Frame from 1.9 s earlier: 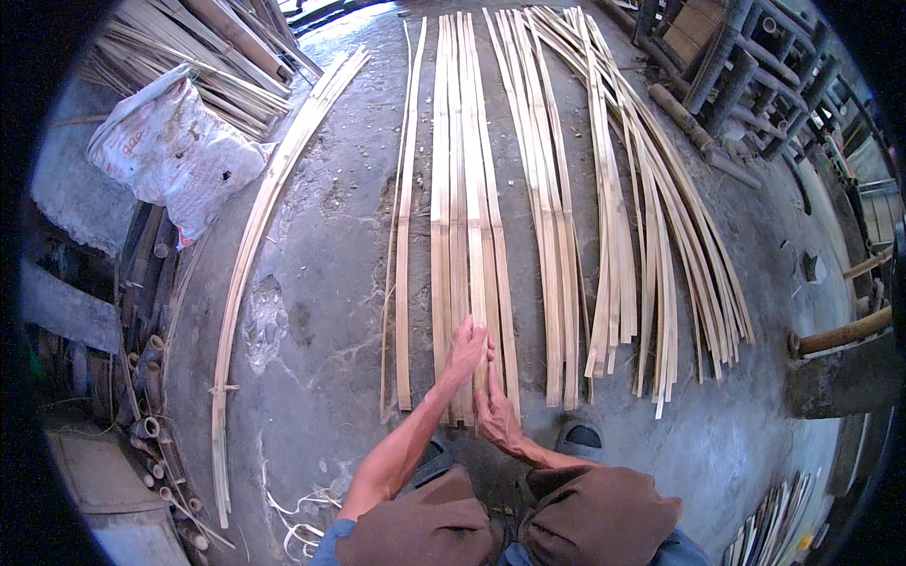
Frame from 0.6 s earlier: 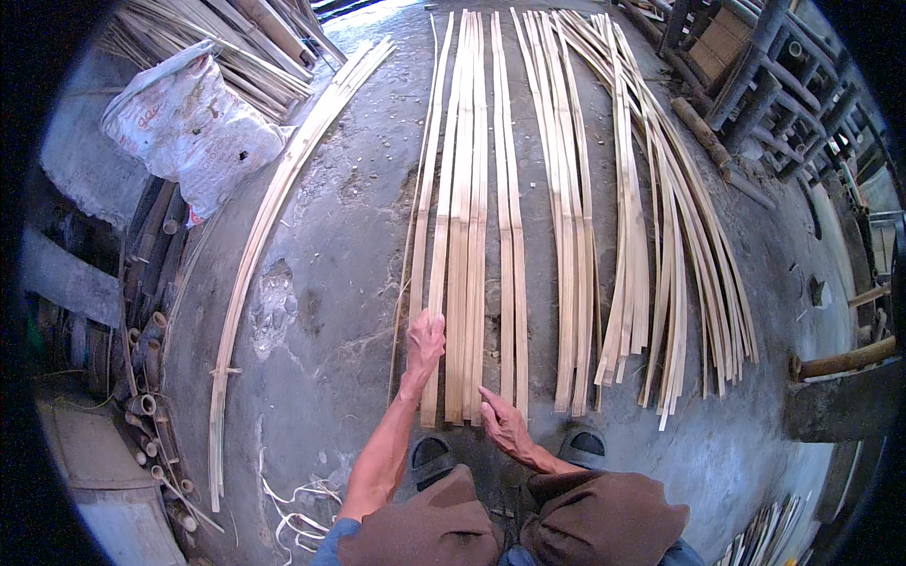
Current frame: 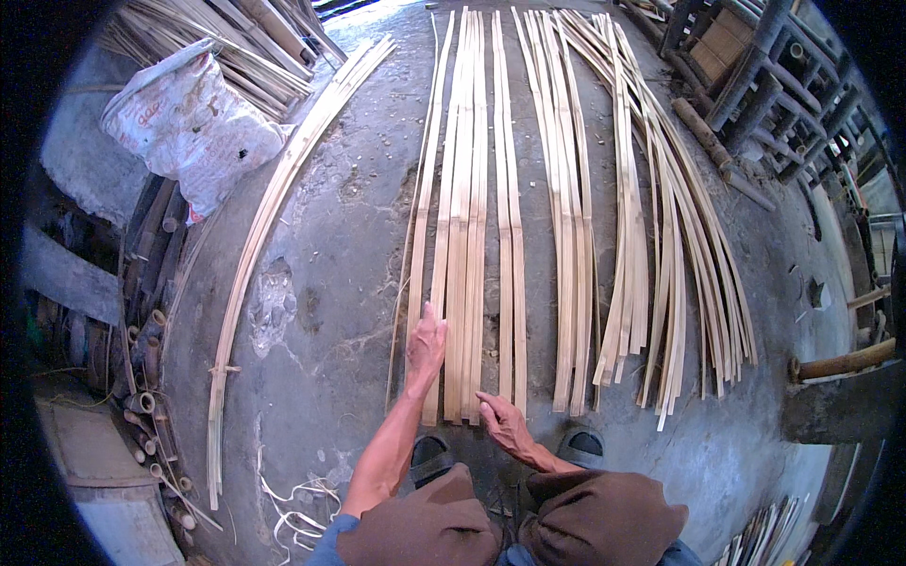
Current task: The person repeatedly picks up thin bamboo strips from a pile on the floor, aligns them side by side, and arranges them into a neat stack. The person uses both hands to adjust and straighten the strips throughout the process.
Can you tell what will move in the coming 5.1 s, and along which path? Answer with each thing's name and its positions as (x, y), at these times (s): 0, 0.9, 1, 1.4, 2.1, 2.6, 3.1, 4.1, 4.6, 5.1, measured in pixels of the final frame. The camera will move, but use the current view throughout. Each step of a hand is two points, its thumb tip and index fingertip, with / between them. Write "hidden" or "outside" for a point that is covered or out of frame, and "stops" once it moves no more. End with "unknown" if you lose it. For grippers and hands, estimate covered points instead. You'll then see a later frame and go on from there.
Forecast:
flat pale bamboo strip: (443, 224) (428, 213) stops
narrow bamboo strip: (412, 215) (412, 215) (412, 215) (399, 214) (396, 215) (384, 231) (354, 274) (391, 278) (535, 245) (522, 246)
left hand: (444, 322)/(426, 302) (431, 308)/(418, 298) (427, 310)/(413, 299) (389, 308)/(385, 299) (393, 311)/(389, 309) (385, 343)/(378, 333) (344, 517)/(328, 509) (369, 413)/(373, 425) (423, 488)/(422, 492) (422, 457)/(419, 447)
right hand: (484, 406)/(480, 394) (481, 412)/(475, 401) (482, 412)/(476, 401) (482, 412)/(477, 402) (485, 411)/(479, 401) (485, 410)/(480, 401) (479, 408)/(474, 399) (513, 327)/(508, 321) (546, 190)/(525, 202) (517, 236)/(498, 250)

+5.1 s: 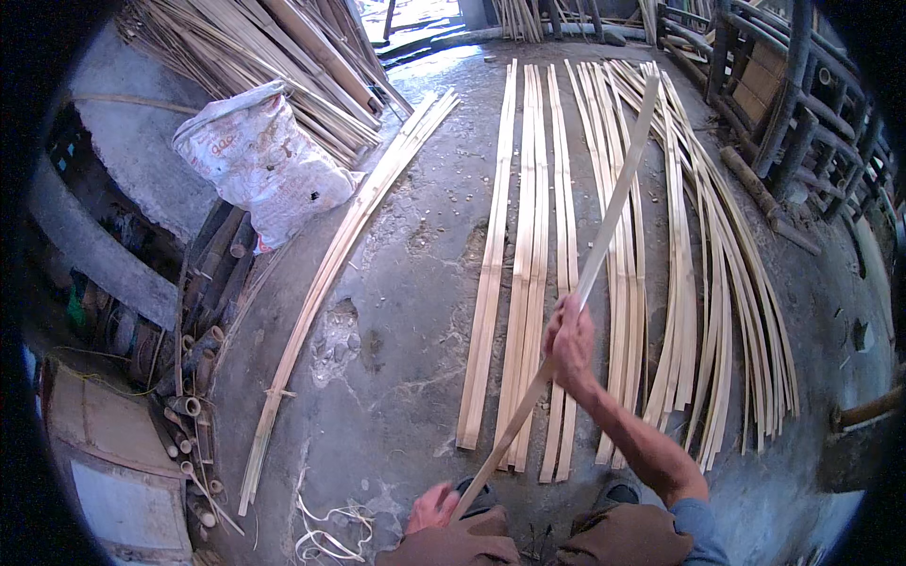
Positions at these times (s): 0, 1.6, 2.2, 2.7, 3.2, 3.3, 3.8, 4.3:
narrow bamboo strip: (578, 308) (520, 324) (510, 311) (598, 315) (571, 302) (574, 294) (606, 284) (486, 262)
left hand: (466, 495)/(465, 486) (510, 387)/(506, 407) (506, 317)/(523, 332) (479, 469)/(488, 469) (512, 419)/(513, 436) (525, 417)/(521, 420) (460, 527)/(454, 519) (461, 371)/(448, 384)
right hand: (575, 297)/(557, 309) (523, 423)/(506, 418) (496, 450)/(478, 464) (593, 324)/(584, 333) (533, 382)/(517, 377) (520, 389)/(509, 381) (599, 271)/(584, 271) (545, 345)/(534, 344)

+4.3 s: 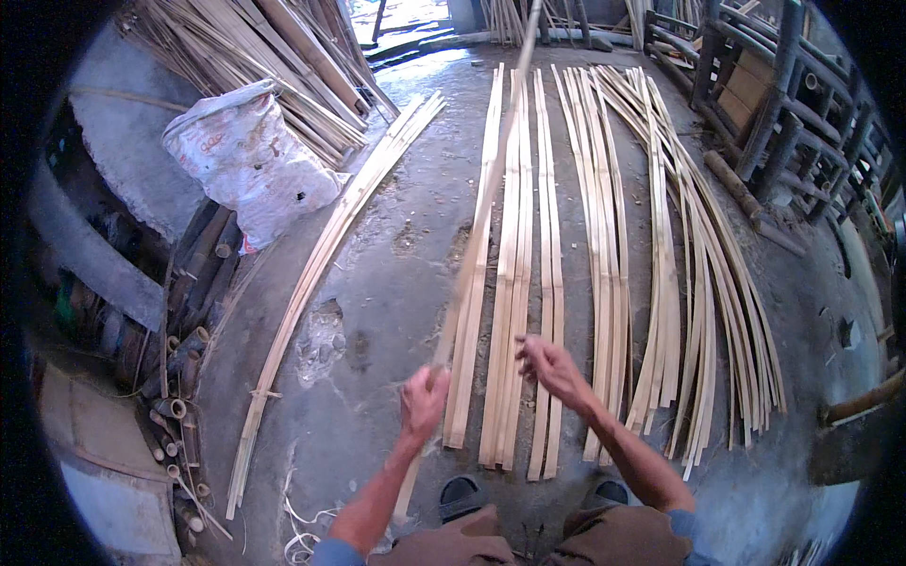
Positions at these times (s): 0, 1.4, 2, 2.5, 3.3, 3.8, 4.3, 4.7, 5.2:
narrow bamboo strip: (469, 262) (449, 261) stops
flat pale bamboo strip: hidden hidden (602, 282) (602, 275) (578, 280) (578, 286) (572, 285) (573, 282) (544, 278)
left hand: (445, 370)/(432, 383) (430, 397)/(420, 380) (462, 417)/(446, 394) (550, 439)/(550, 409) (552, 442)/(553, 412) (553, 442)/(554, 412) (554, 441)/(553, 411) (545, 434)/(547, 410) (529, 383)/(524, 376)
right hand: (529, 343)/(517, 342) (507, 464)/(499, 468) (589, 404)/(599, 391) (590, 415)/(609, 394) (567, 411)/(582, 391) (566, 417)/(579, 396) (565, 419)/(572, 397) (560, 425)/(571, 403) (528, 410)/(539, 389)

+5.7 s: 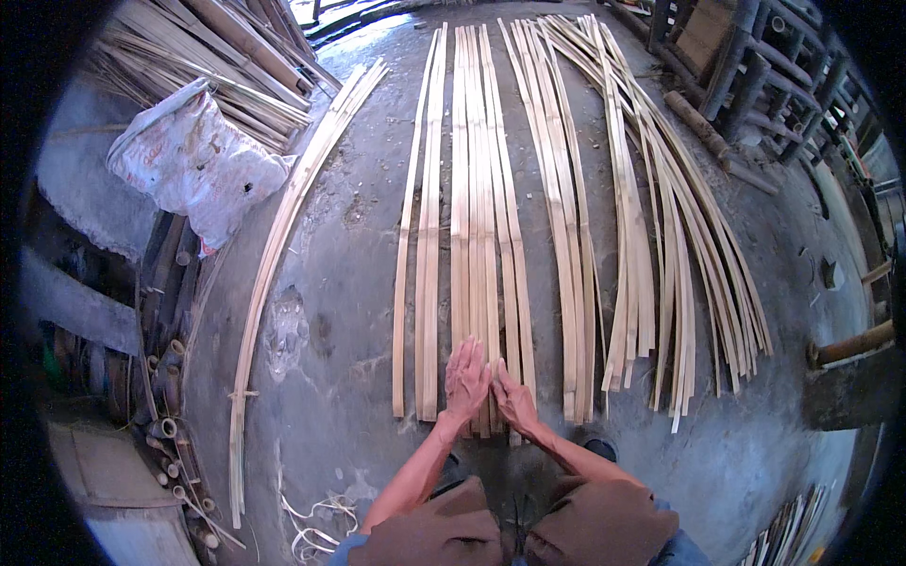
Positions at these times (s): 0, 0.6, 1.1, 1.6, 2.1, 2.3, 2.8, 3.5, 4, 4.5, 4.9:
wide pale bamboo strip: hidden hidden hidden hidden (561, 232) (561, 232) (564, 232) (567, 230) (530, 231) (517, 237) (519, 242)
pair of bamboo strips: (512, 242) (512, 242) (510, 238) (524, 234) (536, 238) stops
left hand: (487, 366)/(478, 343) (493, 372)/(489, 348) (515, 355)/(505, 326) (530, 339)/(522, 306) (544, 355)/(534, 323) (550, 372)/(542, 340) (559, 379)/(557, 347) (507, 349)/(495, 319) (501, 351)/(491, 321) (530, 338)/(513, 306) (532, 351)/(517, 316)
right hand: (496, 384)/(502, 357) (497, 387)/(501, 360) (512, 397)/(515, 368) (525, 388)/(529, 361) (563, 378)/(579, 354) (565, 379)/(573, 354) (575, 375)/(589, 346) (573, 341)/(576, 352) (545, 376)/(547, 386) (523, 406)/(539, 382) (524, 418)/(537, 387)

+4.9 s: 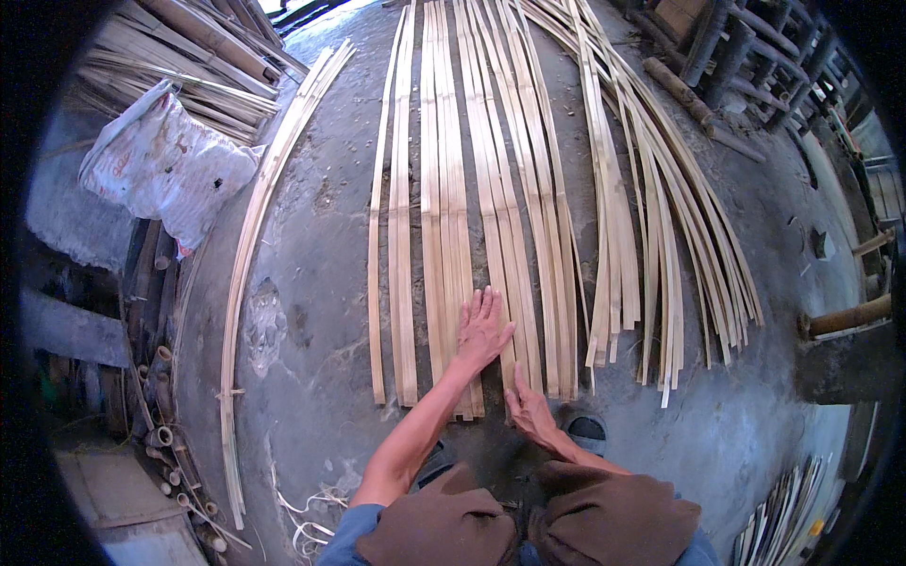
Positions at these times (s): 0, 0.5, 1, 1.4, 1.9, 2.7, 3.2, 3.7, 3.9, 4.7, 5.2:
wide pale bamboo strip: (491, 215) (489, 214) (488, 215) (483, 213) (475, 212) (458, 204) (426, 208) (411, 219) stops
left hand: (511, 327)/(494, 292) (513, 326)/(496, 291) (509, 327)/(493, 293) (506, 328)/(490, 293) (499, 325)/(482, 293) (478, 301)/(462, 291) (444, 302)/(426, 289) (427, 310)/(410, 299) (430, 309)/(410, 296) (420, 316)/(401, 302) (400, 314)/(386, 309)
right hand: (508, 398)/(519, 365) (506, 399)/(517, 363) (502, 402)/(512, 382) (498, 405)/(515, 363) (493, 401)/(507, 361) (486, 409)/(498, 371) (468, 406)/(469, 374) (477, 413)/(475, 387) (477, 414)/(474, 388) (480, 410)/(476, 389) (485, 412)/(477, 391)

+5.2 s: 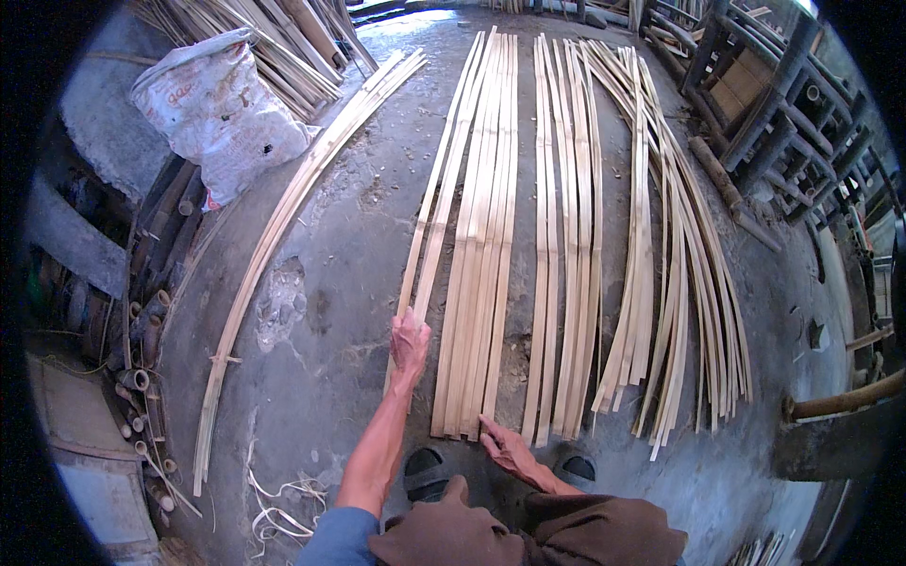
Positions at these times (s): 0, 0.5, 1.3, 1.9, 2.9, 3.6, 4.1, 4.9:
flat pale bamboo strip: (437, 231) (451, 231) (505, 226) (513, 234) (520, 251) (516, 247) stops
left hand: (422, 325)/(410, 317) (443, 328)/(429, 317) (495, 340)/(484, 333) (503, 341)/(493, 332) (493, 367)/(492, 341) (491, 361)/(489, 335) (494, 362)/(489, 335) (427, 326)/(418, 312)
right hand: (484, 436)/(481, 414) (485, 435)/(480, 415) (488, 426)/(492, 398) (492, 416)/(510, 383) (497, 426)/(518, 396) (495, 424)/(509, 393) (494, 423)/(507, 392) (520, 404)/(526, 386)

